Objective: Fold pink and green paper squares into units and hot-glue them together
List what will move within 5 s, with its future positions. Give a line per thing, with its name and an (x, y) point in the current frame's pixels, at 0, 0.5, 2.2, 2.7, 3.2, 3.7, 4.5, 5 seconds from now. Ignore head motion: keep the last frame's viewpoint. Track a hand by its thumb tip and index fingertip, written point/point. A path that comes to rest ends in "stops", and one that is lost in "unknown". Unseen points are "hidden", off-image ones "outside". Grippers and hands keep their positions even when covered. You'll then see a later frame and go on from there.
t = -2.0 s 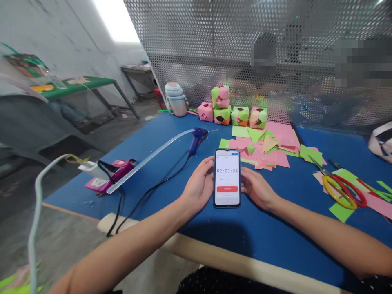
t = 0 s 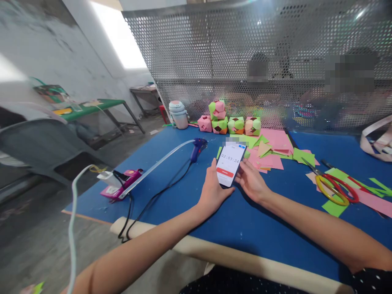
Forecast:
black smartphone: (230, 163) (230, 162) hidden (175, 152) (173, 144) stops
right hand: (240, 162)/(237, 160) (239, 161)/(237, 159) (224, 183)/(222, 177) (224, 183)/(222, 180) (227, 180)/(223, 181) (228, 180)/(224, 182) (234, 178)/(230, 179) (244, 195)/(239, 186)

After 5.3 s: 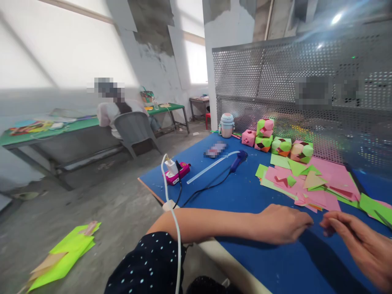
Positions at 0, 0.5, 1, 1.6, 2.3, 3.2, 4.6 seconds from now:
left hand: (307, 229)/(313, 229) (320, 224)/(322, 225) (294, 193)/(302, 191) (288, 184)/(294, 185) (281, 188)/(289, 180) (281, 184)/(289, 174) (304, 207)/(311, 206)

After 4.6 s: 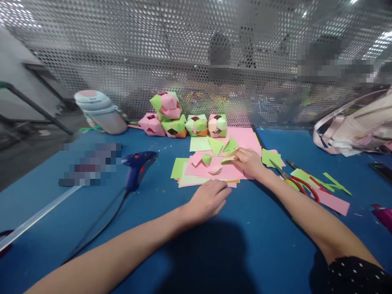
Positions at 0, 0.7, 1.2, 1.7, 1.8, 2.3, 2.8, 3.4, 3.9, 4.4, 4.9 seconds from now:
pink paper square: (250, 145) (250, 145) (250, 145) (249, 148) (249, 149) (238, 179) (225, 195) (227, 201) (230, 198) (233, 201) (236, 203)
pale green folded paper triangle: (230, 158) (232, 153) (252, 158) (259, 164) (260, 165) (269, 173) stops
left hand: (224, 194)/(230, 189) (226, 193)/(226, 183) (227, 193)/(227, 187) (227, 192)/(227, 183) (227, 192)/(227, 184) (224, 187)/(224, 175) (220, 194)/(218, 182) (218, 198)/(226, 186) (218, 200)/(227, 182) (222, 205)/(232, 193) (223, 210)/(233, 201)
right hand: (232, 159)/(237, 160) (243, 149)/(242, 151) (255, 150)/(254, 150) unknown

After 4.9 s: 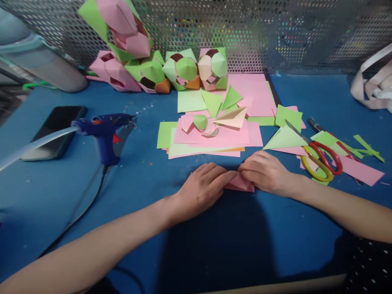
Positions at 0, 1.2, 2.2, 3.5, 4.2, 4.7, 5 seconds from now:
left hand: (224, 184)/(236, 175) (214, 170)/(223, 173) (214, 170)/(219, 175) (212, 170)/(219, 175) (234, 202)/(242, 188) (238, 205)/(233, 182) (236, 203)/(229, 185)
right hand: (246, 175)/(242, 178) (245, 183)/(239, 184) (244, 185)/(242, 185) (245, 187)/(240, 185) (249, 186)/(249, 188) (253, 188)/(246, 187) (268, 188)/(276, 195)

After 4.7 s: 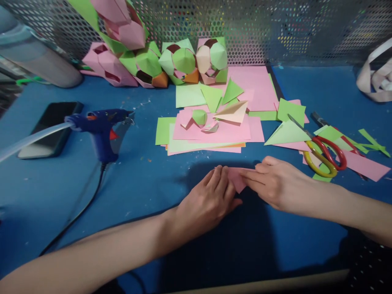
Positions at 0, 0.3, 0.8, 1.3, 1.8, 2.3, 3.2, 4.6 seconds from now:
pink paper square: (238, 179) (239, 178) (240, 178) (237, 174) (235, 167) (235, 170) (238, 174) (235, 170)
left hand: (239, 202)/(234, 179) (237, 200)/(230, 181) (240, 201)/(236, 177) (231, 189)/(221, 177) (227, 172)/(230, 172) (224, 162)/(222, 160) (221, 169)/(234, 165) (222, 167)/(224, 167)
right hand: (254, 184)/(247, 183) (269, 184)/(278, 191) (263, 183)/(243, 172) (276, 180)/(267, 175) (252, 170)/(243, 161) (249, 167)/(244, 152) (250, 167)/(234, 161) (249, 156)/(247, 141)

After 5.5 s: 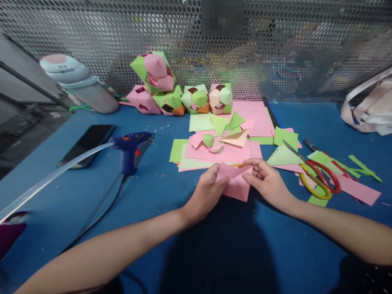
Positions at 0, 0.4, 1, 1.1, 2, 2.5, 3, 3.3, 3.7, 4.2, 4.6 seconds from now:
pink paper square: (235, 181) (239, 187) (245, 202) (246, 202) (238, 195) (238, 194) (237, 194) (236, 194) (235, 195) (237, 194) (238, 191)
left hand: (229, 176)/(232, 173) (235, 179)/(237, 183) (244, 191)/(246, 199) (244, 191)/(246, 198) (240, 184)/(241, 188) (239, 184)/(242, 184) (233, 185)/(238, 186) (232, 184)/(238, 185) (238, 186)/(238, 185) (232, 188)/(237, 185) (234, 185)/(240, 186)
right hand: (245, 175)/(244, 164) (246, 174)/(248, 161) (246, 189)/(245, 183) (246, 189)/(245, 184) (244, 185)/(241, 178) (241, 186)/(240, 179) (245, 186)/(238, 187) (247, 189)/(236, 191) (244, 195)/(233, 192) (242, 188)/(238, 189) (242, 184)/(241, 187)

